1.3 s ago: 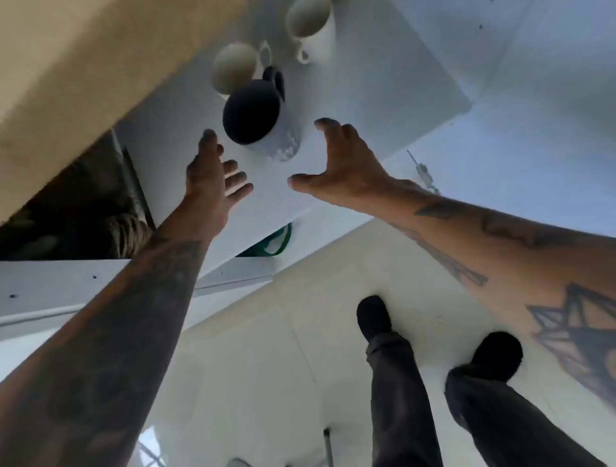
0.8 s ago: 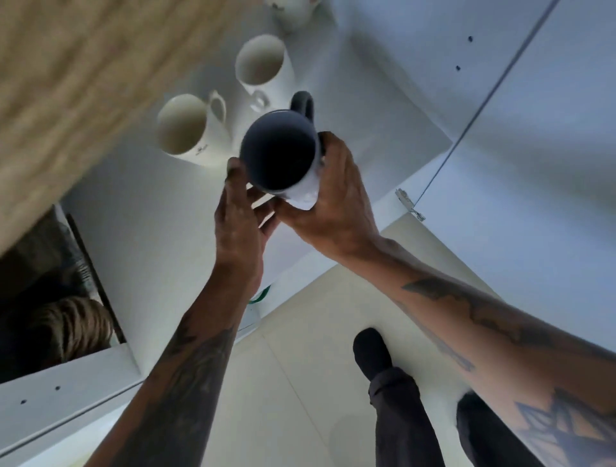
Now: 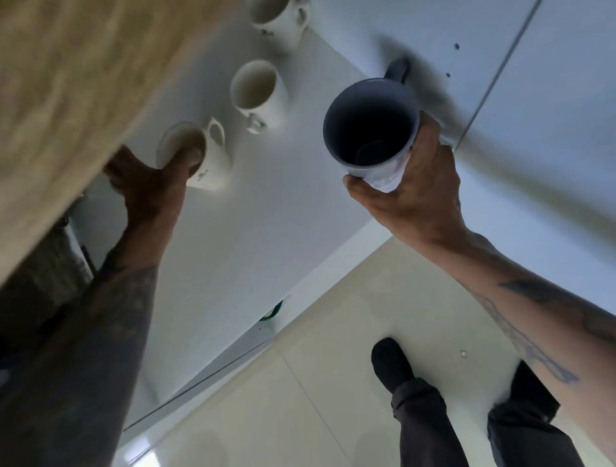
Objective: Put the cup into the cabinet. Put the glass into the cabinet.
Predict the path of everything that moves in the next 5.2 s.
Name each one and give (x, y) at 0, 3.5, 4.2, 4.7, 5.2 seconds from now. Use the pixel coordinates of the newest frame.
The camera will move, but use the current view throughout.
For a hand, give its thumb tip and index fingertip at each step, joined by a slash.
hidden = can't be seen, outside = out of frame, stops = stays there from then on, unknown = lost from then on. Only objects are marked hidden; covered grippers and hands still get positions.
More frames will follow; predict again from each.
dark grey mug: (373, 133) (360, 133) hidden hidden hidden
right hand: (350, 175)/(404, 117) (340, 206)/(405, 118) (349, 390)/(314, 174) unknown

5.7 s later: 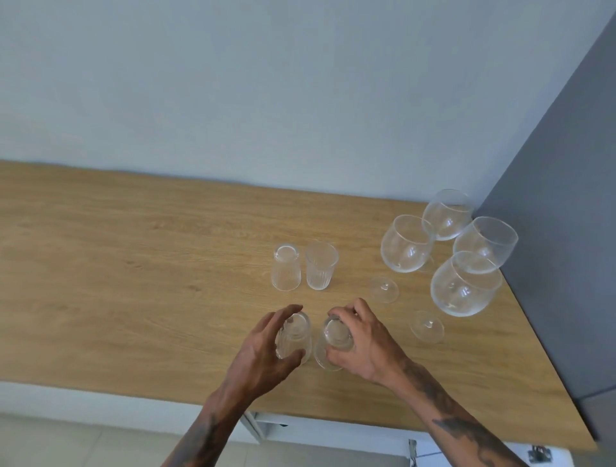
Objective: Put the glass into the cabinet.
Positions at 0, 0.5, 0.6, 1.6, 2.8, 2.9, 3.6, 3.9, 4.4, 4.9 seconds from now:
ribbed glass tumbler: (286, 267) (286, 267) (288, 267) (305, 296) stops
ribbed glass tumbler: (321, 266) (321, 266) (319, 264) (346, 259) (341, 300) stops
wine glass: (406, 248) (406, 248) (406, 248) (406, 248) (406, 248) (406, 248) (405, 249) (402, 282) (404, 311) (404, 311)
wine glass: (464, 287) (464, 287) (464, 287) (464, 287) (464, 287) (464, 287) (459, 288) (469, 298) (461, 308) (461, 308)
left hand: (303, 353)/(300, 303) (287, 266)/(280, 231) (291, 268)/(284, 238) (296, 237)/(303, 250) (291, 295)/(310, 268) (291, 296)/(309, 268) (427, 252)/(409, 208) (433, 292)/(411, 240) (454, 253)/(417, 224) (477, 213)/(452, 185)
right hand: (323, 351)/(329, 309) (317, 271)/(331, 231) (307, 272)/(322, 233) (343, 262)/(367, 249) (336, 324)/(338, 287) (337, 325)/(338, 280) (463, 281)/(486, 253) (486, 300)/(484, 265) (517, 273)/(504, 237) (488, 243)/(501, 218)

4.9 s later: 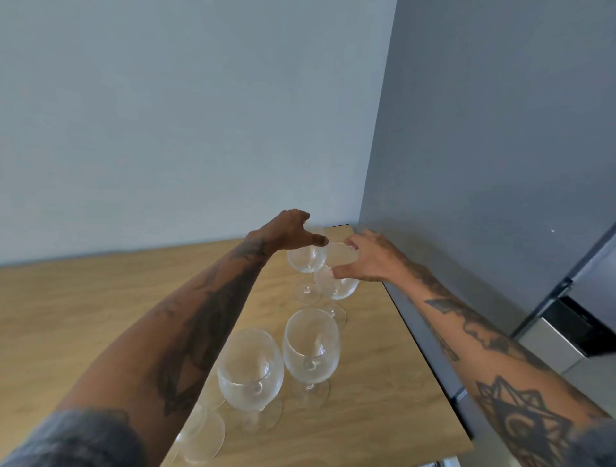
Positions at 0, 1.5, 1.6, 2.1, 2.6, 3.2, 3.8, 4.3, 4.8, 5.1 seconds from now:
ribbed glass tumbler: (150, 443) (150, 443) (150, 443) (150, 443) (148, 440) outside outside outside (210, 426) (212, 427)
ribbed glass tumbler: (200, 433) (200, 433) (200, 433) (200, 433) (196, 429) outside outside outside (244, 418) (248, 418)
wine glass: (307, 254) (249, 305) stops
wine glass: (337, 273) (301, 296) stops
left hand: (325, 242)/(305, 217) (255, 295)/(241, 257) (226, 272)/(214, 241) (104, 443)/(97, 417) (154, 465)/(135, 429) outside outside outside (216, 441)/(202, 421) (217, 442)/(203, 423)
right hand: (332, 272)/(346, 242) (297, 302)/(301, 257) (280, 279)/(288, 232) (95, 453)/(106, 417) (171, 458)/(183, 418) outside outside outside (237, 438)/(246, 412) (240, 437)/(249, 411)

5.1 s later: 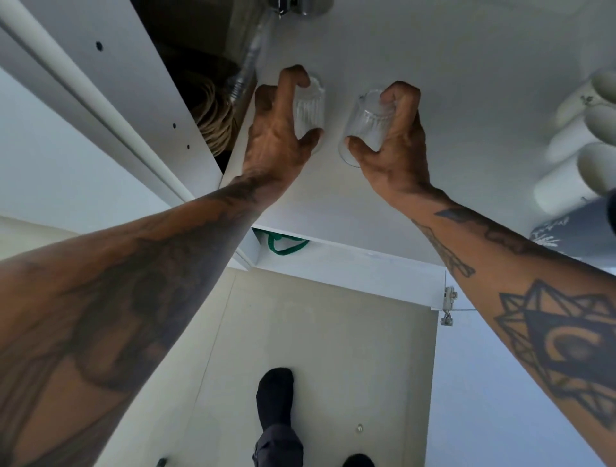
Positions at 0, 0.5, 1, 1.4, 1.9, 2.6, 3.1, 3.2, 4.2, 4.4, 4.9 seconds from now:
left hand: (314, 132)/(300, 81) (297, 219)/(267, 130) unknown
right hand: (356, 139)/(386, 103) (379, 206)/(440, 156) unknown

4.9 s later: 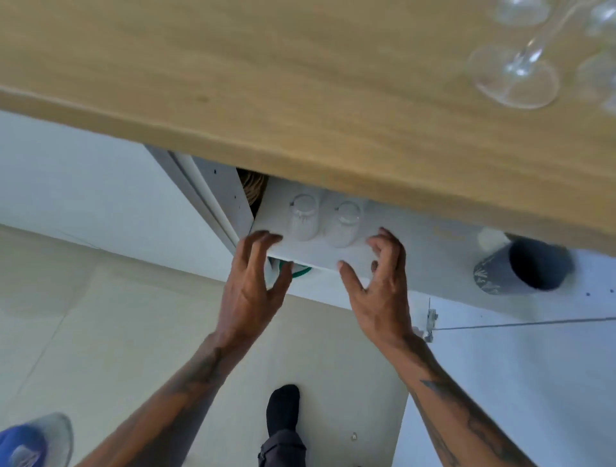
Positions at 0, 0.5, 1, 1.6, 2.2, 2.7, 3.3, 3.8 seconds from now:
wine glass: outside outside outside hidden hidden hidden outside (432, 222)
wine glass: outside outside outside hidden hidden hidden outside (519, 239)
left hand: (290, 266)/(276, 238) (445, 200)/(578, 227) unknown

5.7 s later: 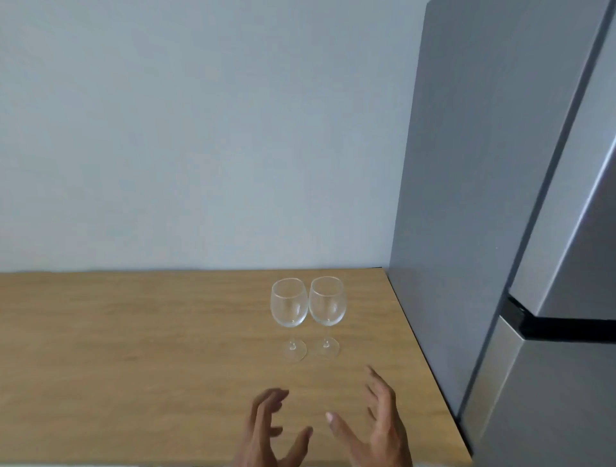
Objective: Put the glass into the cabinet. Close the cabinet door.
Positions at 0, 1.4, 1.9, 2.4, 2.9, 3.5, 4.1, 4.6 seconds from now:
wine glass: (290, 307) (282, 341) outside outside (299, 447) (300, 465) stops
wine glass: (327, 305) (352, 330) outside outside (334, 442) (335, 464) stops
left hand: (315, 442)/(301, 396) (309, 372)/(270, 314) outside outside outside/(288, 442) outside outside outside
right hand: (329, 440)/(362, 383) (332, 353)/(374, 308) outside outside (322, 459)/(350, 435) outside outside outside

